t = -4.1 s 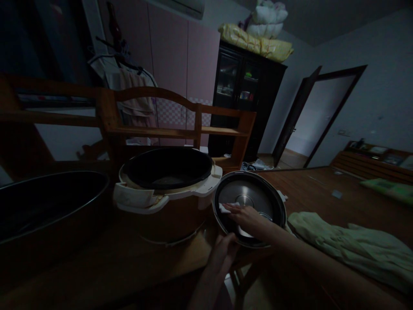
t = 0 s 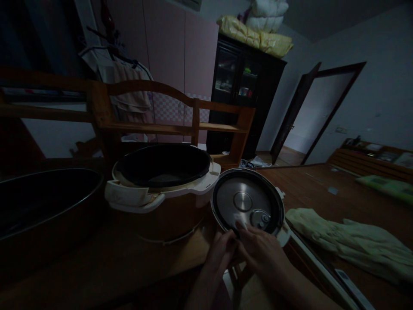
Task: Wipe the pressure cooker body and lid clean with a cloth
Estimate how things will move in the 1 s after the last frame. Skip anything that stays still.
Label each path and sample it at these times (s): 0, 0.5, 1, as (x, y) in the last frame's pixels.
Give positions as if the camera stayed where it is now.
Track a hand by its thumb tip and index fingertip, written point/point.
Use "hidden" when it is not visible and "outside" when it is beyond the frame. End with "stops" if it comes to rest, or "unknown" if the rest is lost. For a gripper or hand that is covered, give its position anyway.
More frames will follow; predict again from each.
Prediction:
left hand: (236, 231)/(232, 229) (238, 228)/(235, 228) (227, 218)/(232, 218)
right hand: (242, 242)/(233, 225) (244, 241)/(239, 229) (247, 232)/(243, 225)

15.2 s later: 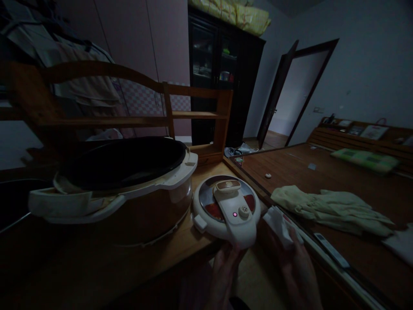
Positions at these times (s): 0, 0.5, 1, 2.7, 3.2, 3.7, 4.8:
small white wiping cloth: (279, 226) (279, 228) (283, 229) (280, 222) (279, 223) (292, 235) (251, 227)
right hand: (289, 227)/(281, 218) (292, 229)/(279, 223) (297, 231)/(286, 224) (289, 224)/(278, 210) (294, 229)/(284, 219) (309, 236)/(290, 226) (261, 233)/(253, 218)

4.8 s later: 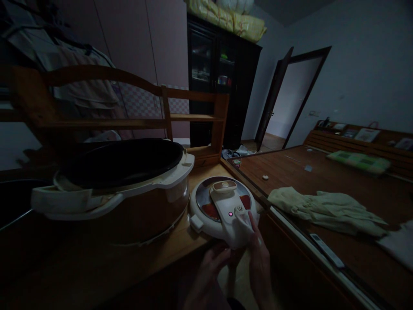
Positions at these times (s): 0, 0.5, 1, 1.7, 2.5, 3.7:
small white wiping cloth: (245, 226) (246, 228) (241, 237) (243, 238) (241, 239) (247, 215)
left hand: (230, 251)/(230, 242) (230, 241)/(230, 231) (233, 245)/(230, 234) (231, 246)/(230, 235) (239, 264)/(242, 260) unknown
right hand: (255, 231)/(248, 217) (251, 237)/(249, 221) (236, 250)/(238, 231) (240, 255)/(240, 234) (242, 258)/(251, 231) (240, 246)/(248, 218)

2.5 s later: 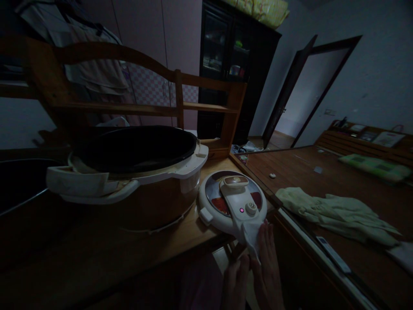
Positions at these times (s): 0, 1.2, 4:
small white wiping cloth: (252, 237) (262, 214) (281, 224)
right hand: (253, 256)/(263, 230) (254, 244)/(263, 217) (278, 242)/(275, 227)

